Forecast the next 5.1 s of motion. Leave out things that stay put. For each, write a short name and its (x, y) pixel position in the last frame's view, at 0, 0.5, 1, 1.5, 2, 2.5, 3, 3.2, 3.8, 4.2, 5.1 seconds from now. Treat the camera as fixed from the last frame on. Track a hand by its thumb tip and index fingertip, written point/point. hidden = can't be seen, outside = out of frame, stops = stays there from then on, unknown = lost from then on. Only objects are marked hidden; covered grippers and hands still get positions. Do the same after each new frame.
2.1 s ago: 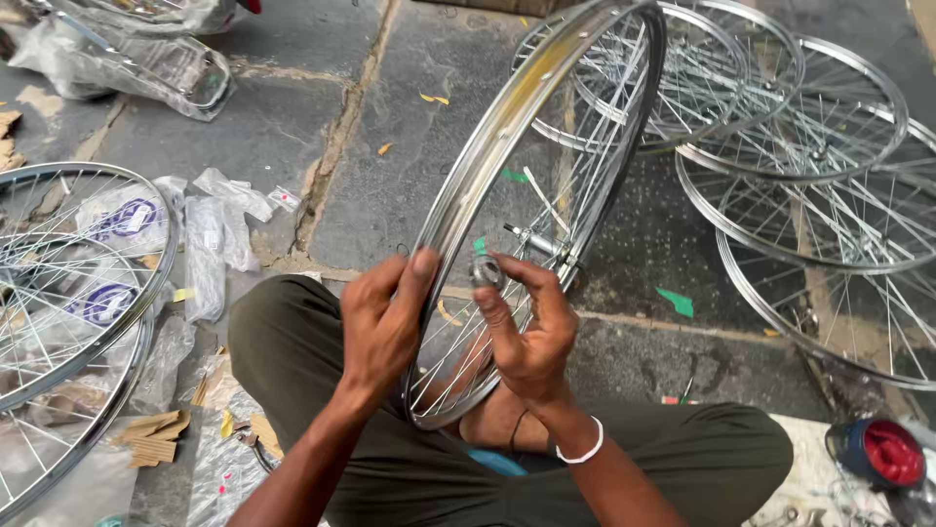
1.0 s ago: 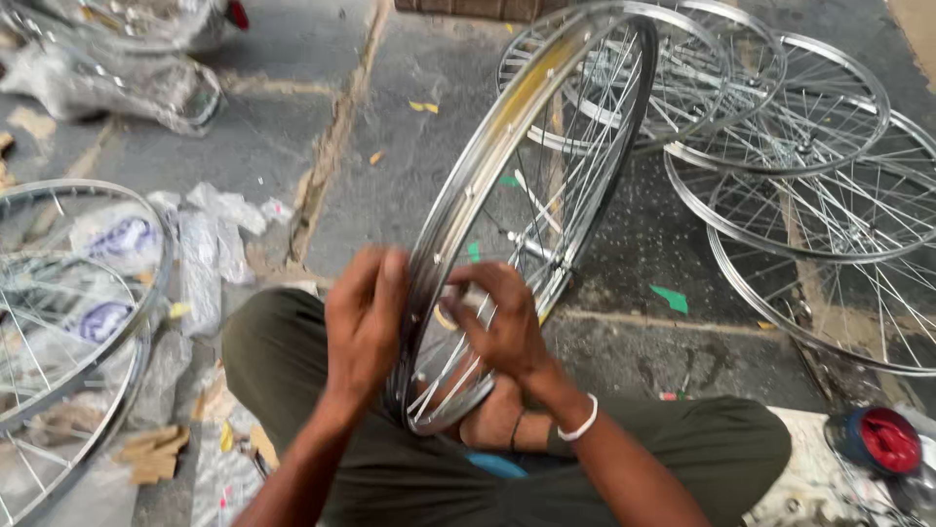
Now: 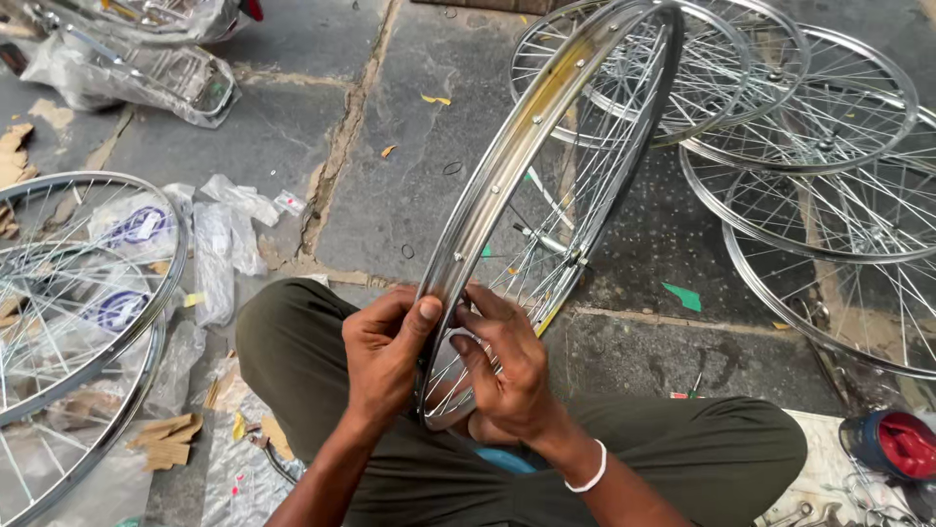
small round metal spoke wrench: (462, 307) (472, 311) (459, 303) (450, 300) (442, 298) (435, 296) (446, 309) (439, 296) hidden hidden hidden
left hand: (436, 306)/(444, 309) (438, 302)/(444, 296) (437, 291)/(441, 301) (455, 302)/(464, 306) (427, 301)/(420, 321) (407, 300)/(408, 312) (417, 298)/(419, 296) (410, 292)/(418, 285) (420, 298)/(425, 288) (436, 299)/(448, 295) (444, 311)/(449, 299)
right hand: (461, 329)/(467, 307) (455, 318)/(470, 309) (457, 317)/(471, 306) (455, 333)/(476, 309) (451, 327)/(452, 280) (442, 304)/(435, 293) (438, 322)/(441, 296) (439, 317)/(456, 278) (440, 310)/(456, 294) (447, 316)/(465, 282) (458, 314)/(465, 299)

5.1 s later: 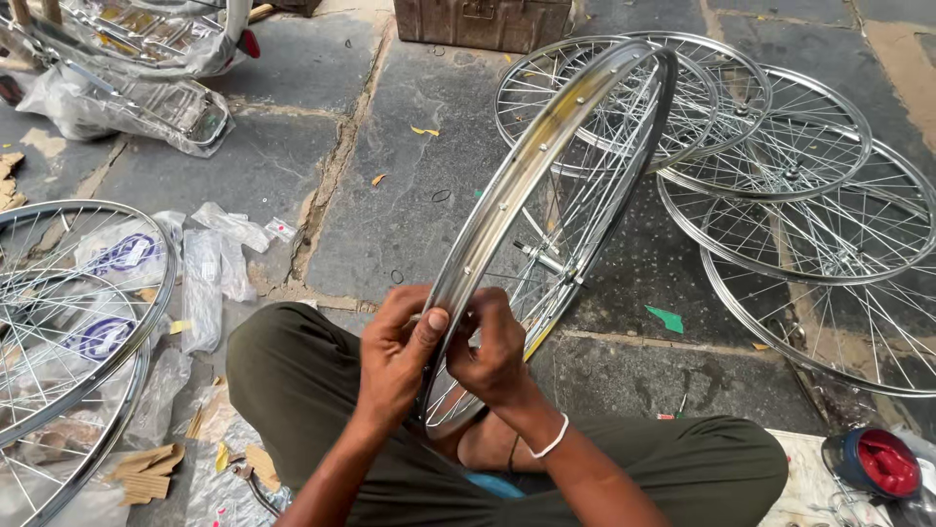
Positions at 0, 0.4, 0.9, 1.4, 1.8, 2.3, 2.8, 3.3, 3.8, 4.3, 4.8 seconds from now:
chrome spoked bicycle wheel: (544, 237) (534, 230) (527, 224) (532, 226) (529, 232) (530, 235) (534, 224) (532, 236) (537, 234) (532, 233) (525, 246)
small round metal spoke wrench: hidden hidden (454, 297) (461, 305) (437, 319) (449, 318) (444, 315) (452, 326) (446, 313) hidden hidden
left hand: (438, 317)/(442, 307) (440, 248)/(445, 282) (412, 260)/(415, 305) (413, 299)/(407, 330) (410, 316)/(419, 319) (414, 318)/(418, 318) (412, 316)/(418, 323) (411, 286)/(420, 306) (412, 319)/(416, 318) (413, 320)/(418, 313) (436, 275)/(428, 305)
right hand: (451, 322)/(458, 307) (443, 341)/(458, 324) (446, 314)/(461, 297) (455, 319)/(467, 287) (427, 345)/(422, 315) (450, 341)/(455, 308) (429, 348)/(425, 318) (451, 341)/(455, 321) (439, 350)/(426, 308) (434, 322)/(434, 302) (495, 314)/(509, 288)

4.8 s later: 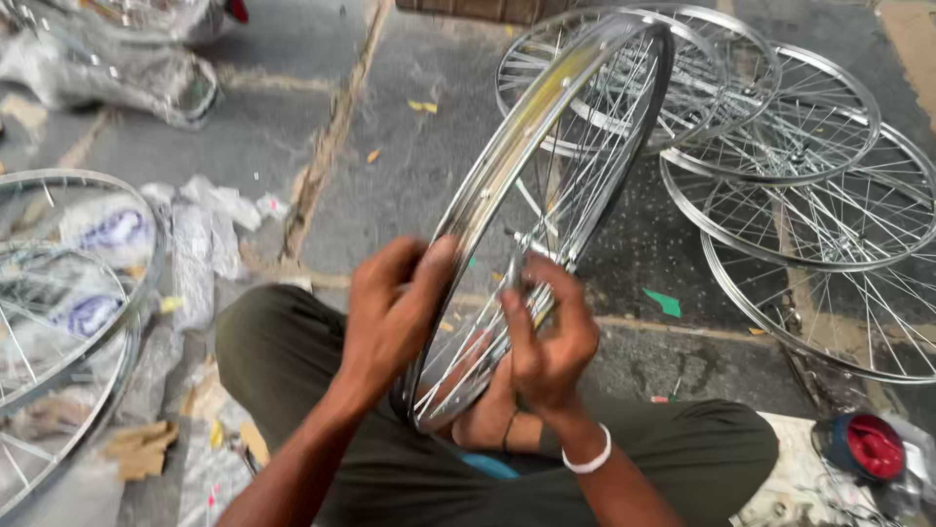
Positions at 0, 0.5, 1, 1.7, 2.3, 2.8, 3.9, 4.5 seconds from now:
chrome spoked bicycle wheel: (538, 222) (544, 217) (550, 213) (553, 210) (554, 211) (555, 222) (545, 209) (546, 218)
small round metal spoke wrench: hidden hidden (464, 295) (463, 289) (460, 291) (473, 293) (442, 287) hidden
left hand: (443, 251)/(434, 283) (422, 299)/(423, 300) (435, 290)/(440, 292) (437, 293)/(446, 294) (438, 283)/(443, 294) (439, 245)/(439, 273) (413, 292)/(415, 304) (430, 294)/(436, 292)
right hand: (505, 294)/(521, 267) (438, 306)/(443, 287) (450, 302)/(462, 286) (452, 313)/(470, 281) (446, 318)/(451, 285) (460, 315)/(478, 297) (427, 304)/(424, 278) (443, 317)/(459, 296)

